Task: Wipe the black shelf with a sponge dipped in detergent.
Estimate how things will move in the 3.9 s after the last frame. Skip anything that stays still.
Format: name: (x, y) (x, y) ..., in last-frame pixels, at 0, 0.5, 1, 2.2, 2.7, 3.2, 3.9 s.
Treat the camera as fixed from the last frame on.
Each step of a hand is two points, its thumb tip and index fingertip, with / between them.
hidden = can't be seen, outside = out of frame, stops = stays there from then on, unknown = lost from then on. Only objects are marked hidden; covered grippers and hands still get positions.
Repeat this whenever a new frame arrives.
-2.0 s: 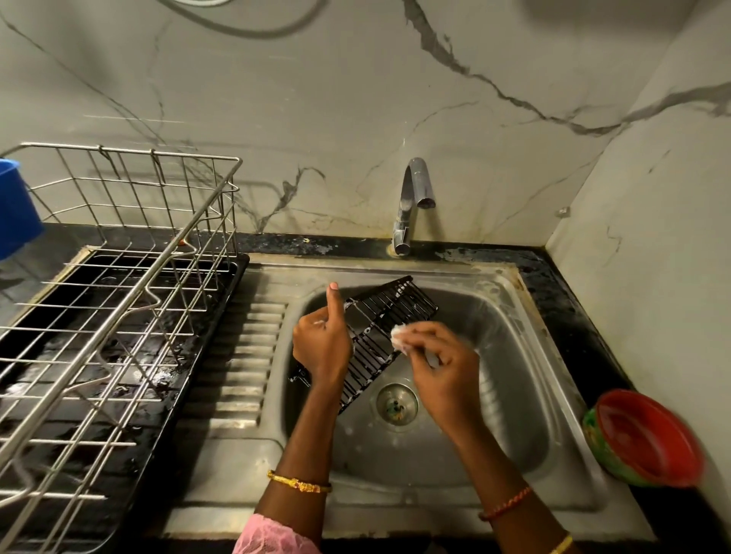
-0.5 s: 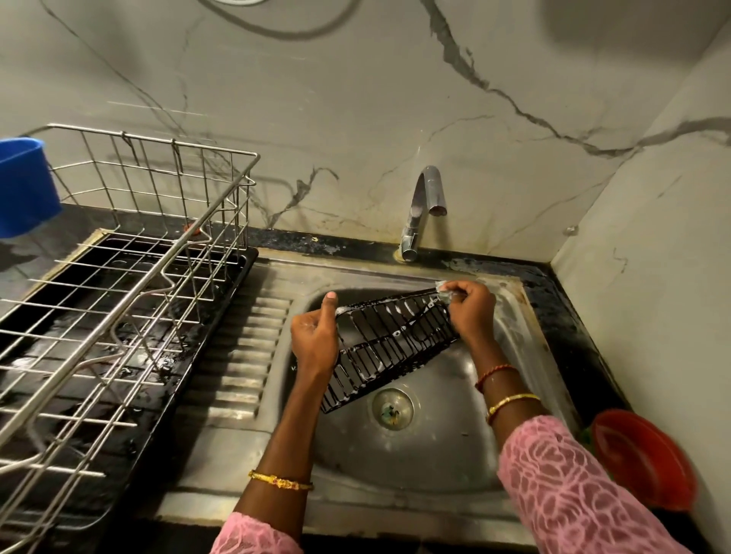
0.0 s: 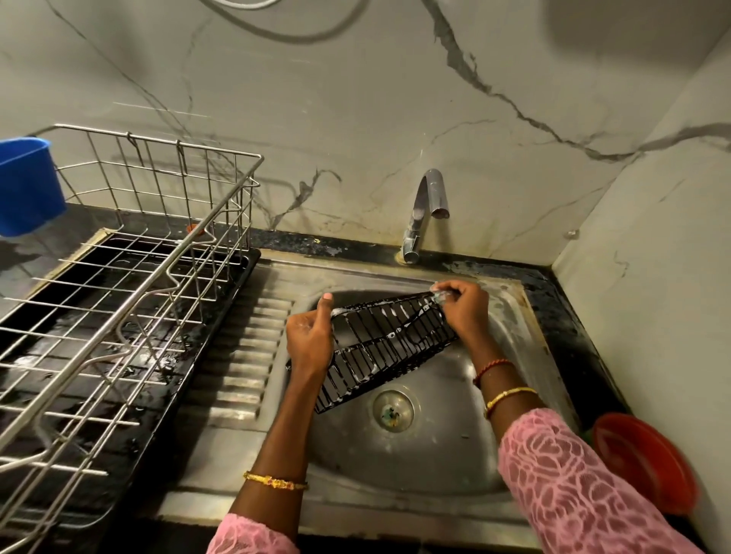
black wire shelf basket: (378, 345) (375, 346) (377, 344) (377, 349) (372, 349) (372, 347) (362, 341)
small soapy green sponge: (443, 296) (412, 279) (373, 342) (359, 315) (396, 301) (418, 334) (399, 290)
left hand: (326, 296)/(326, 333) (327, 297)/(328, 333) (327, 299)/(329, 336) (329, 301)/(340, 333) (324, 304)/(328, 338) (320, 303)/(329, 336) (308, 294)/(324, 325)
right hand: (444, 295)/(437, 285) (410, 289)/(412, 270) (382, 353)/(371, 336) (364, 318)/(361, 307) (393, 300)/(397, 291) (422, 337)/(415, 324) (398, 294)/(392, 280)

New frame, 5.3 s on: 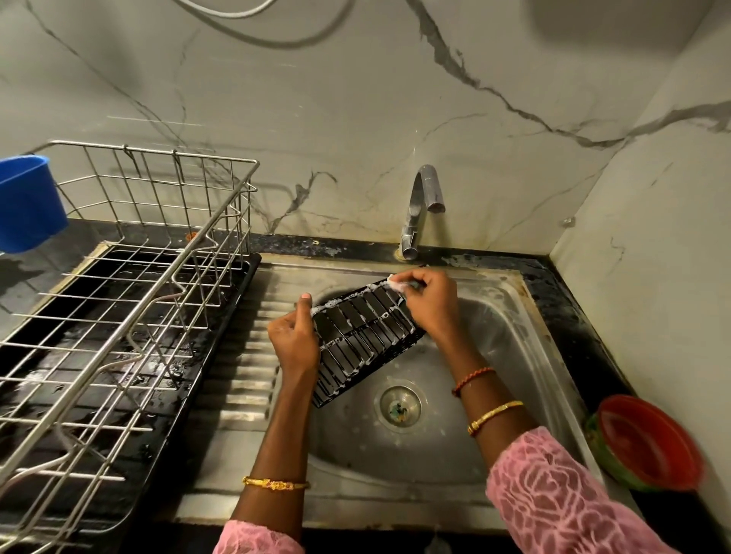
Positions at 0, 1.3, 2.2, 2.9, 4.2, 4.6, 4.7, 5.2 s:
black wire shelf basket: (362, 336) (362, 332) (362, 328) (369, 334) (415, 352) (397, 359) stops
small soapy green sponge: (399, 284) (412, 288) (450, 309) (447, 286) (422, 316) (418, 292) (385, 299) (401, 312)
left hand: (305, 296)/(306, 333) (308, 295)/(309, 331) (293, 298)/(295, 331) (304, 301)/(305, 332) (371, 264)/(387, 313) (359, 280)/(373, 328) (362, 281)/(381, 329) (369, 289)/(377, 336)
right hand: (407, 289)/(400, 278) (415, 290)/(411, 282) (446, 302)/(444, 293) (445, 285)/(446, 276) (428, 328)/(424, 313) (415, 298)/(408, 282) (390, 300)/(381, 286) (403, 316)/(401, 304)

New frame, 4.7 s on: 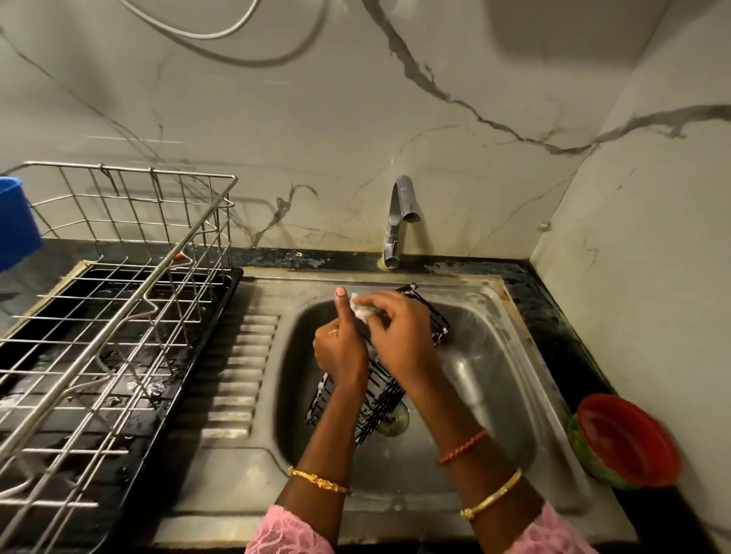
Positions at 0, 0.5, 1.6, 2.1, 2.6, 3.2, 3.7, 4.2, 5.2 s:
small soapy green sponge: (362, 308) (378, 321) (395, 301) (420, 304) (416, 339) (359, 325) (390, 353) (400, 345) (433, 336)
left hand: (339, 292)/(360, 339) (348, 300)/(357, 346) (344, 304)/(345, 347) (339, 306)/(338, 347) (330, 307)/(333, 340) (336, 308)/(345, 338) (333, 309)/(339, 341) (316, 310)/(331, 332) (329, 290)/(339, 325)
right hand: (367, 309)/(358, 296) (381, 325)/(378, 313) (408, 303)/(394, 289) (425, 306)/(414, 292) (433, 348)/(411, 334) (377, 318)/(360, 312) (412, 367)/(390, 352) (421, 360)/(399, 345) (436, 343)/(437, 323)

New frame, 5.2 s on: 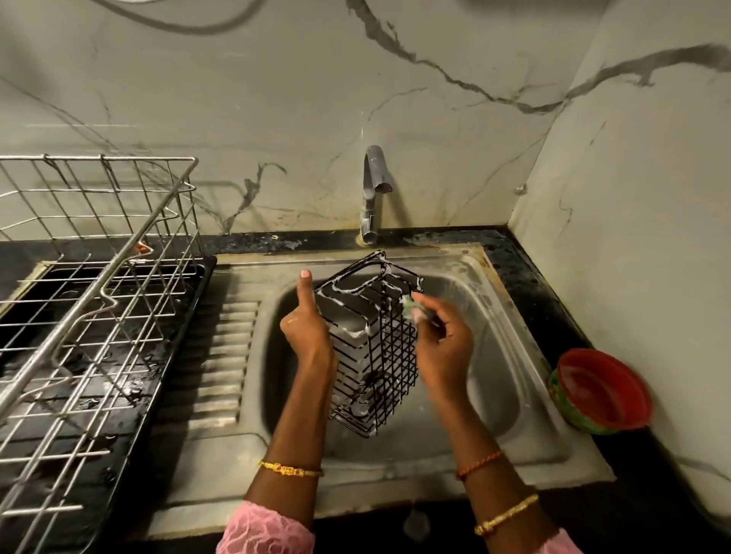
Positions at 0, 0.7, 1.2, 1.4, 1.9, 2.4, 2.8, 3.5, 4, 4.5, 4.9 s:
black wire shelf basket: (369, 345) (374, 345) (368, 353) (373, 352) (372, 349) (375, 342) (363, 342) (361, 348) (357, 354) (366, 350) (359, 345)
small soapy green sponge: (413, 307) (405, 268) (369, 288) (412, 269) (358, 301) (421, 260) (383, 281) (361, 302) (345, 319) (331, 331) (333, 342)
left hand: (304, 270)/(318, 305) (299, 264)/(316, 279) (300, 264)/(313, 283) (301, 265)/(317, 283) (291, 264)/(315, 283) (283, 257)/(295, 285) (276, 267)/(296, 286) (276, 274)/(294, 289) (273, 280)/(292, 293) (275, 277)/(304, 293) (264, 279)/(288, 295)
right hand: (417, 314)/(417, 294) (421, 277)/(408, 262) (390, 295)/(368, 278) (424, 273)/(409, 253) (360, 319)/(340, 294) (425, 266)/(420, 247) (395, 300)/(384, 281) (393, 306)/(370, 291) (368, 327)/(343, 317) (356, 335)/(333, 324) (358, 350)/(339, 337)

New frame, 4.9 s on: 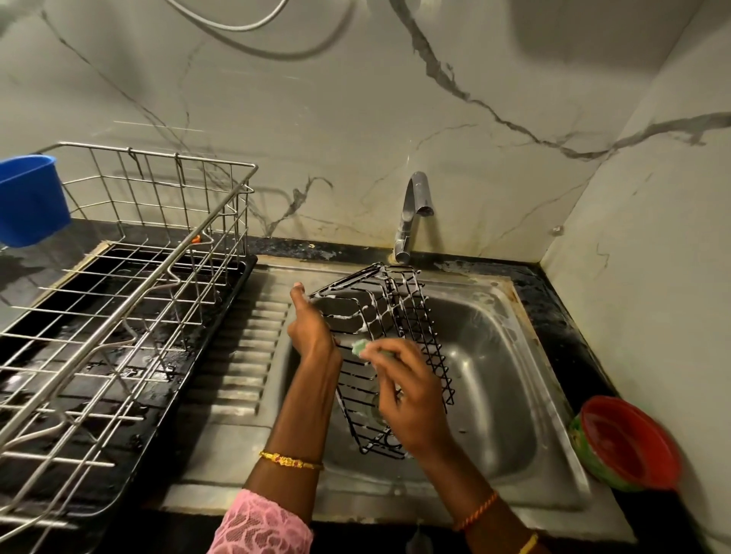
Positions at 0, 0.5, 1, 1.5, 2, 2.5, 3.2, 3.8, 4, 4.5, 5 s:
black wire shelf basket: (383, 356) (377, 353) (373, 340) (376, 338) (376, 340) (378, 349) (365, 352) (367, 356) (362, 352) stops
small soapy green sponge: (361, 348) (406, 310) (398, 295) (423, 290) (427, 292) (415, 299) (387, 332) (394, 335) (393, 332) (414, 309) (413, 308)
left hand: (303, 280)/(322, 299) (306, 279)/(320, 294) (307, 265)/(314, 289) (306, 257)/(316, 278) (296, 268)/(303, 287) (299, 280)/(300, 300) (290, 288)/(304, 305) (289, 292)/(300, 304) (287, 288)/(301, 306) (283, 288)/(289, 305) (279, 283)/(296, 298)
right hand: (383, 360)/(367, 343) (422, 320)/(410, 305) (412, 308)/(395, 293) (435, 296)/(424, 284) (424, 297)/(424, 283) (423, 300)/(419, 287) (386, 337)/(379, 326) (403, 335)/(395, 326) (392, 340)/(386, 331) (415, 311)/(413, 299) (416, 310)/(413, 298)

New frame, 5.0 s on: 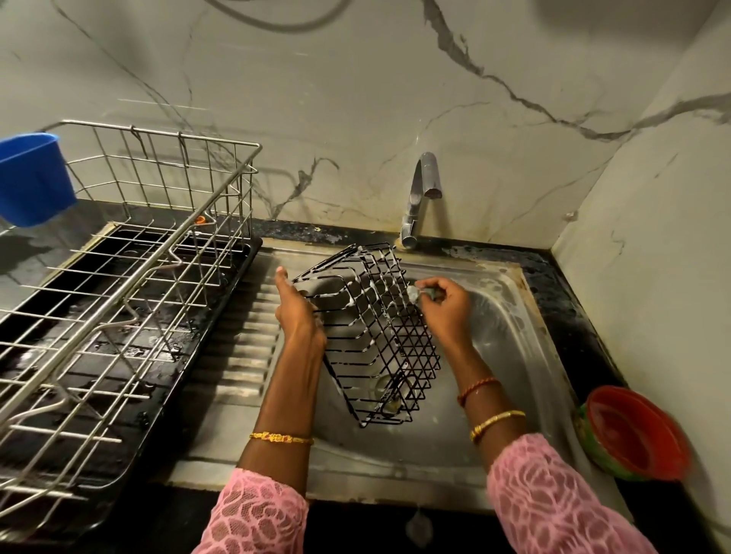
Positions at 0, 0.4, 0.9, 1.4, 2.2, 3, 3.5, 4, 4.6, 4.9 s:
black wire shelf basket: (370, 332) (370, 334) (371, 315) (362, 318) (364, 325) (367, 327) stops
small soapy green sponge: (418, 294) (408, 305) (426, 295) (443, 285) (419, 302) (384, 326) (375, 330) (364, 347) (371, 344) (426, 330)
left hand: (283, 266)/(300, 282) (280, 264)/(299, 280) (307, 270)/(331, 302) (293, 273)/(308, 294) (299, 284)/(317, 305) (302, 286)/(327, 311) (305, 292)/(327, 315) (304, 290)/(330, 315) (306, 289)/(331, 309) (308, 289)/(327, 304)
right hand: (422, 295)/(419, 283) (408, 303)/(394, 310) (415, 297)/(410, 300) (446, 284)/(447, 275) (416, 304)/(418, 290) (377, 327)/(369, 313) (372, 330)/(364, 318) (374, 358)/(361, 343) (380, 350)/(371, 337) (428, 330)/(420, 318)

